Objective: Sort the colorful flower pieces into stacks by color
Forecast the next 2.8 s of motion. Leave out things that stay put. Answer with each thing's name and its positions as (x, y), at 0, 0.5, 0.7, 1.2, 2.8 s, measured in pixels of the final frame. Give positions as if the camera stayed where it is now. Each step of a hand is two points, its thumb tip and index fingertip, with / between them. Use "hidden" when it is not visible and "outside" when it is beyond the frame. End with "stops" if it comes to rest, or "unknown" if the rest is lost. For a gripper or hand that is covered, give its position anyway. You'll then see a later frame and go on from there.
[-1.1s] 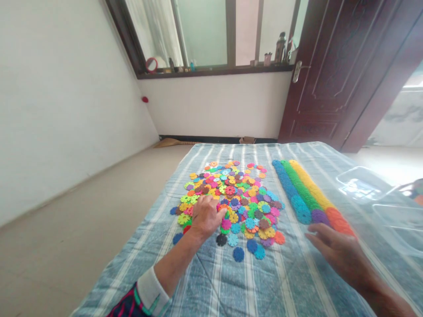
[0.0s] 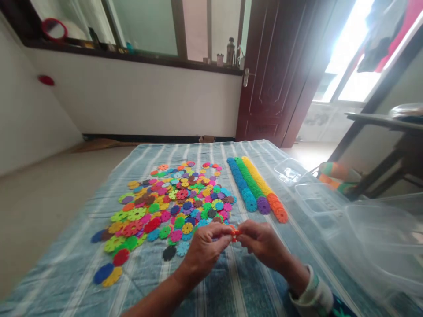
orange flower piece: (234, 234) (283, 218) (284, 219) (284, 218) (277, 212)
left hand: (232, 235)/(238, 238) (229, 237)/(231, 245) (228, 237)/(231, 245) (228, 238)/(230, 246) (144, 235)/(146, 234)
right hand: (236, 236)/(236, 241) (289, 218)/(288, 225) (289, 216)/(286, 221) (283, 221)/(284, 214) (262, 225)/(264, 225)

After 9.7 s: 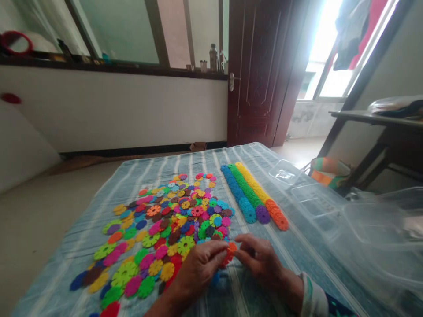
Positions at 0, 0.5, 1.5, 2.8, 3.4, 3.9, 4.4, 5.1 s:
orange flower piece: (228, 254) (253, 238) (287, 225) (281, 224) hidden hidden hidden hidden
orange flower piece: (153, 210) (153, 210) (153, 210) (151, 215) (224, 236) (280, 225) (288, 228) (287, 228)
left hand: (229, 252)/(233, 261) (232, 249)/(235, 247) (188, 225)/(189, 223) (155, 221)/(153, 221) (219, 234)/(221, 241) (236, 242)/(239, 252) (231, 240)/(233, 251) (233, 248)/(233, 259)
right hand: (235, 253)/(233, 248) (259, 238)/(261, 245) (286, 227)/(285, 219) (278, 224)/(276, 221) (254, 239)/(252, 235) (281, 223)/(285, 233) (292, 221)/(290, 226) (285, 227)/(286, 220)

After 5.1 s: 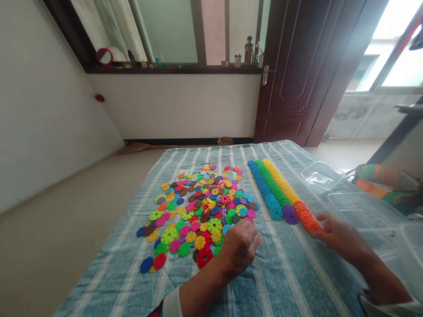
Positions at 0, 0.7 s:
left hand: (256, 234)/(255, 243) (214, 211)/(215, 210)
right hand: (313, 228)/(315, 222) (272, 240)/(272, 244)

